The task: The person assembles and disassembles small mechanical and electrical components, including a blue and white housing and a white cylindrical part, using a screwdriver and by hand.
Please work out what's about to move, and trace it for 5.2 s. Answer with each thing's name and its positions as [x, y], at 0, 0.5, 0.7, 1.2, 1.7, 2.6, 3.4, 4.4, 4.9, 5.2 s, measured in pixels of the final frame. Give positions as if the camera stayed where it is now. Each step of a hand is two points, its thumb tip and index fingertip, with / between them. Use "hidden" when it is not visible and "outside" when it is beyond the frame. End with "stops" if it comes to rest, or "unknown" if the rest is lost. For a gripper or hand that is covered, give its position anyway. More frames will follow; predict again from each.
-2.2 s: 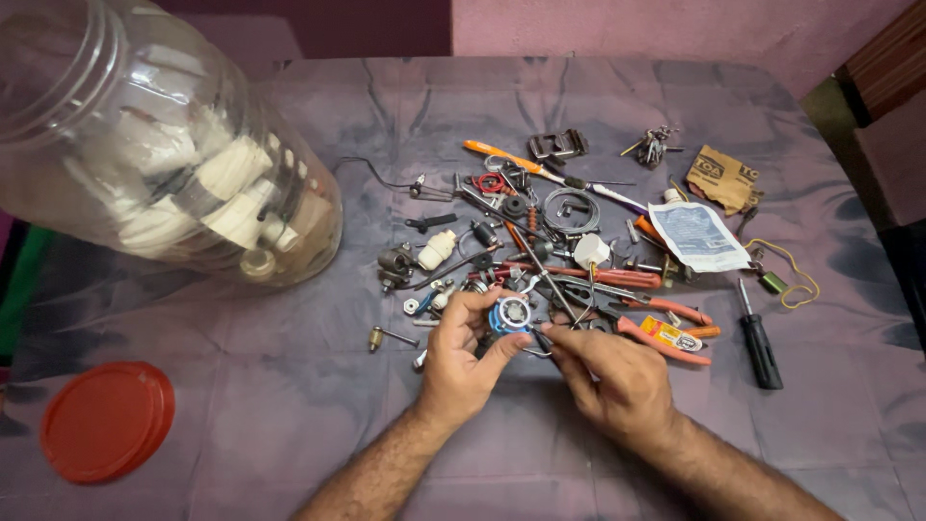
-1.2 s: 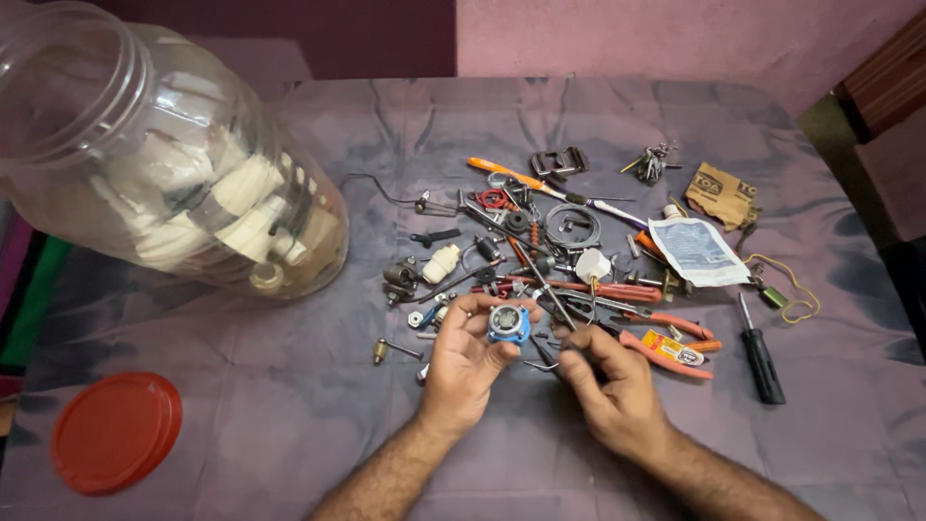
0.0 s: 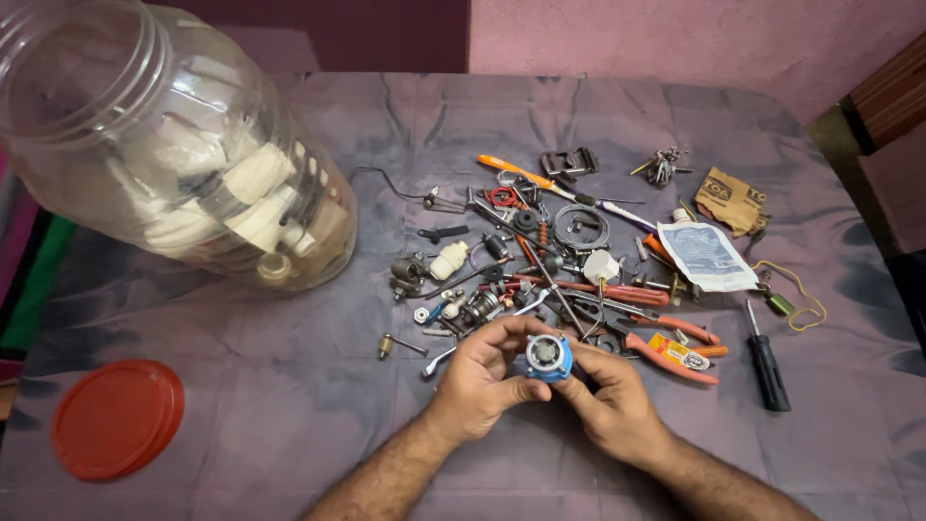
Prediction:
blue and white housing with metal ring: [547, 356] [536, 345] [536, 344] [532, 339] [537, 359] [565, 361] [560, 378] [546, 374] stops
left hand: [547, 393]/[549, 333] [542, 381]/[540, 323] [534, 378]/[542, 322] [535, 365]/[525, 319] [531, 395]/[551, 345] [559, 401]/[556, 339] [556, 419]/[561, 354] [574, 412]/[537, 350] [576, 422]/[549, 350] [568, 414]/[554, 350]
right hand: [553, 379]/[541, 363] [572, 366]/[565, 365] [571, 371]/[560, 375] [563, 368]/[565, 348] [569, 389]/[570, 414] [568, 374]/[563, 371] [566, 399]/[557, 391] [552, 381]/[549, 370] [550, 389]/[557, 379] [559, 380]/[551, 374]

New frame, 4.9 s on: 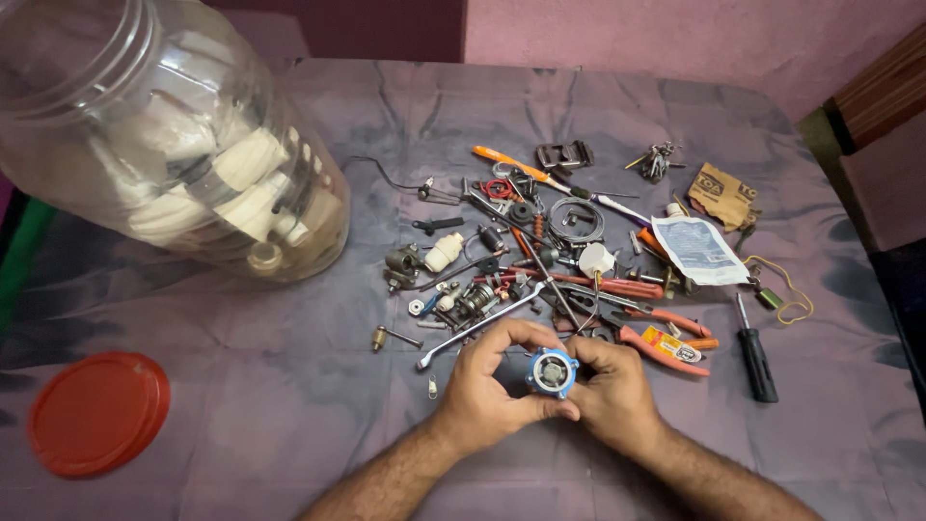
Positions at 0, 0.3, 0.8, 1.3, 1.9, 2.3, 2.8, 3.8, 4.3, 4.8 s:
blue and white housing with metal ring: [551, 372] [549, 365] [548, 366] [541, 357] [536, 354] [537, 347] [534, 328] outside [227, 216] [227, 216]
left hand: [576, 417]/[549, 345] [568, 409]/[554, 345] [563, 411]/[556, 349] [558, 400]/[553, 338] [565, 389]/[537, 335] [561, 387]/[539, 328] [545, 371]/[537, 307] outside [90, 84]/[54, 71] [472, 276]/[456, 244]
right hand: [546, 383]/[554, 374] [556, 375]/[548, 369] [553, 380]/[544, 380] [551, 383]/[536, 371] [550, 380]/[544, 360] [557, 370]/[550, 356] [573, 352]/[571, 332] [575, 362]/[586, 313] [575, 362]/[586, 310] [584, 352]/[570, 334]

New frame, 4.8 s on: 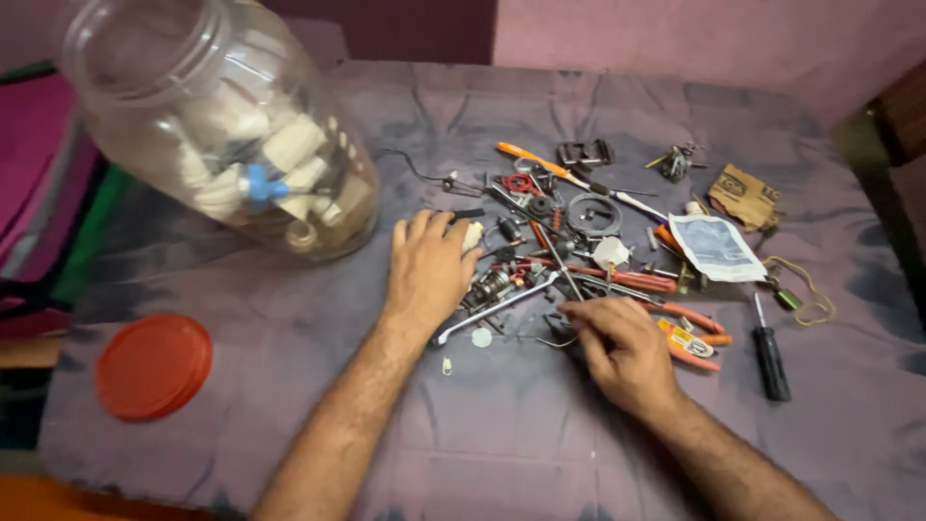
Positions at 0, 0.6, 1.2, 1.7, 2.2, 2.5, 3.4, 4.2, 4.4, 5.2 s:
white cylindrical part: [472, 236] [544, 300] [513, 263] [563, 317] [568, 322] [581, 345] [578, 305] [565, 310] [568, 316] [559, 289]
left hand: [480, 253]/[466, 223] [541, 312]/[549, 272] [522, 269]/[531, 250] [578, 334]/[578, 298] [594, 337]/[588, 310] [596, 371]/[608, 335] [597, 327]/[600, 300] [582, 312]/[569, 293] [579, 306]/[558, 306] [577, 292]/[562, 269]
right hand: [580, 325]/[567, 308] [571, 331]/[586, 285] [635, 290]/[641, 272] [578, 334]/[579, 307] [573, 353]/[565, 327] [570, 365]/[561, 345] [601, 320]/[597, 316] [573, 329]/[584, 293] [572, 329]/[584, 295] [759, 229]/[793, 190]

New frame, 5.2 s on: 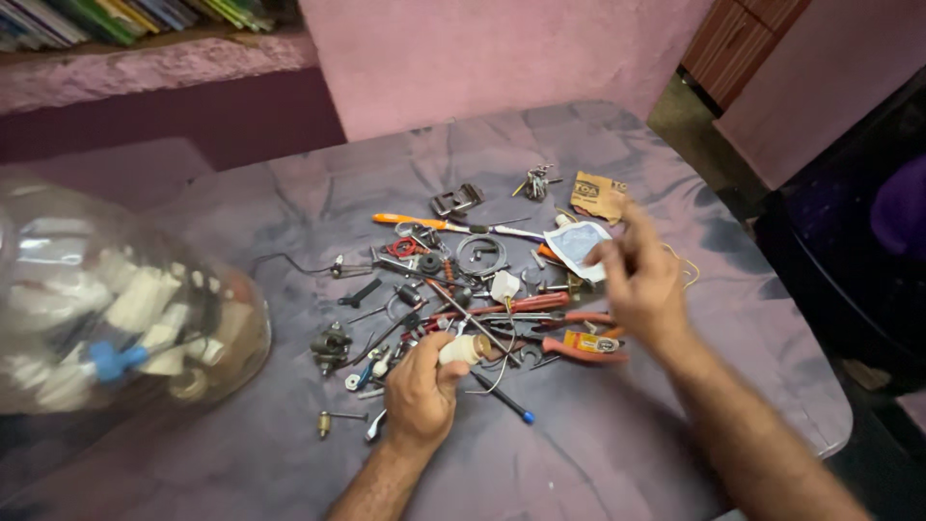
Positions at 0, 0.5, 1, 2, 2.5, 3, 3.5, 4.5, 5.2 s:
white cylindrical part: [463, 350] [468, 366] [462, 370] [347, 364] [346, 384] [362, 376] [368, 362] [451, 387] [457, 407]
white printed packet: [579, 246] [579, 246] [565, 249] [8, 151] outside outside outside stops
brown cardboard packet: [598, 195] [585, 199] [568, 264] outside outside hidden hidden hidden hidden
left hand: [468, 363]/[451, 341] [477, 383]/[454, 355] [469, 386]/[447, 360] [335, 376]/[337, 367] [338, 393]/[338, 375] [358, 384]/[351, 369] [378, 371]/[355, 356] [447, 407]/[433, 375] [447, 399]/[428, 401]
right hand: [599, 247]/[611, 207] [589, 215]/[599, 203] [598, 269]/[593, 245] [85, 160]/[89, 153] outside outside [376, 289]/[366, 253] [476, 406]/[470, 357] [461, 425]/[459, 387]

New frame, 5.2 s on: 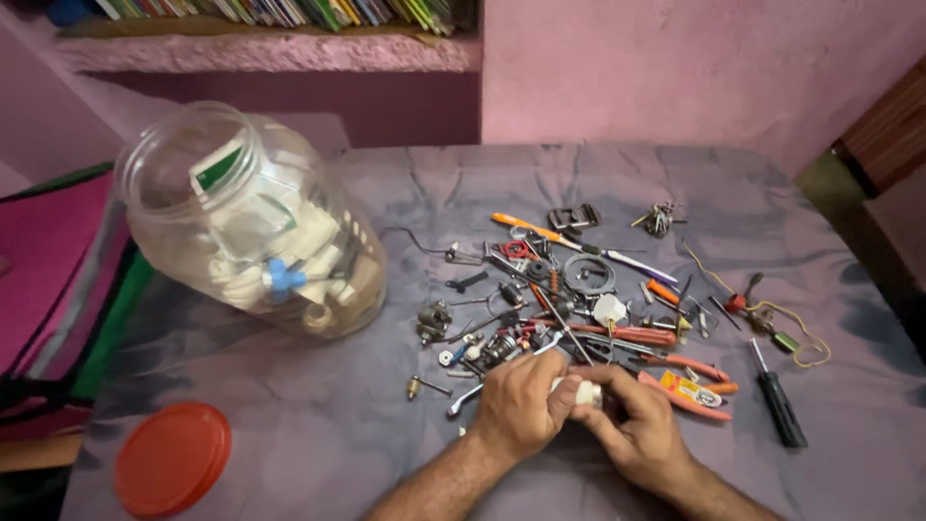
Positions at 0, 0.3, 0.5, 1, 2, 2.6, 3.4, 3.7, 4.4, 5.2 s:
white cylindrical part: [580, 392] [577, 401] [580, 402] [584, 408] [575, 409] [567, 388] [495, 336] [495, 330] [487, 327] [506, 312]
left hand: [581, 377]/[558, 377] [568, 368]/[553, 390] [572, 371]/[554, 391] [581, 397]/[556, 397] [572, 382]/[553, 393] [550, 355]/[543, 373] [459, 318]/[495, 344] [462, 315]/[494, 345] [456, 314]/[488, 342] [488, 311]/[503, 320]
right hand: [576, 412]/[580, 378] [570, 422]/[577, 381] [569, 424]/[572, 377] [575, 429]/[573, 390] [567, 432]/[569, 388] [579, 416]/[584, 370] [484, 482]/[488, 465] [487, 470]/[489, 451] [484, 475]/[485, 452] [554, 382]/[544, 361]

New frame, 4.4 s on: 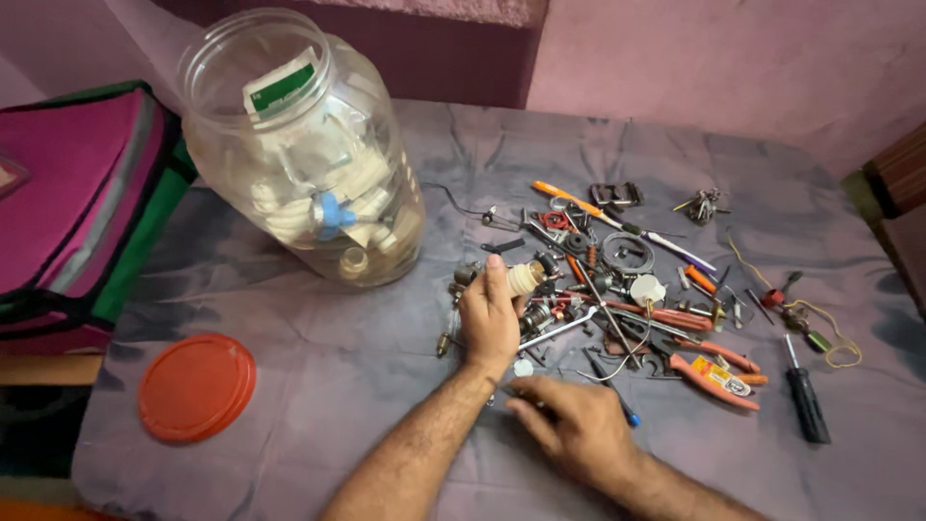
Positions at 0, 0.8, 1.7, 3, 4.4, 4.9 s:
white cylindrical part: [524, 276] [546, 263] [590, 311] [603, 309] [586, 324] [583, 329]
left hand: [496, 260]/[521, 292] [528, 260]/[541, 271] [594, 318]/[597, 296] [605, 319]/[600, 292] [591, 329]/[566, 318] [587, 335]/[569, 321]
right hand: [510, 415]/[512, 394] [590, 334]/[582, 312] [595, 334]/[583, 320] [602, 328]/[604, 306] [580, 340]/[595, 306] [585, 341]/[592, 315]

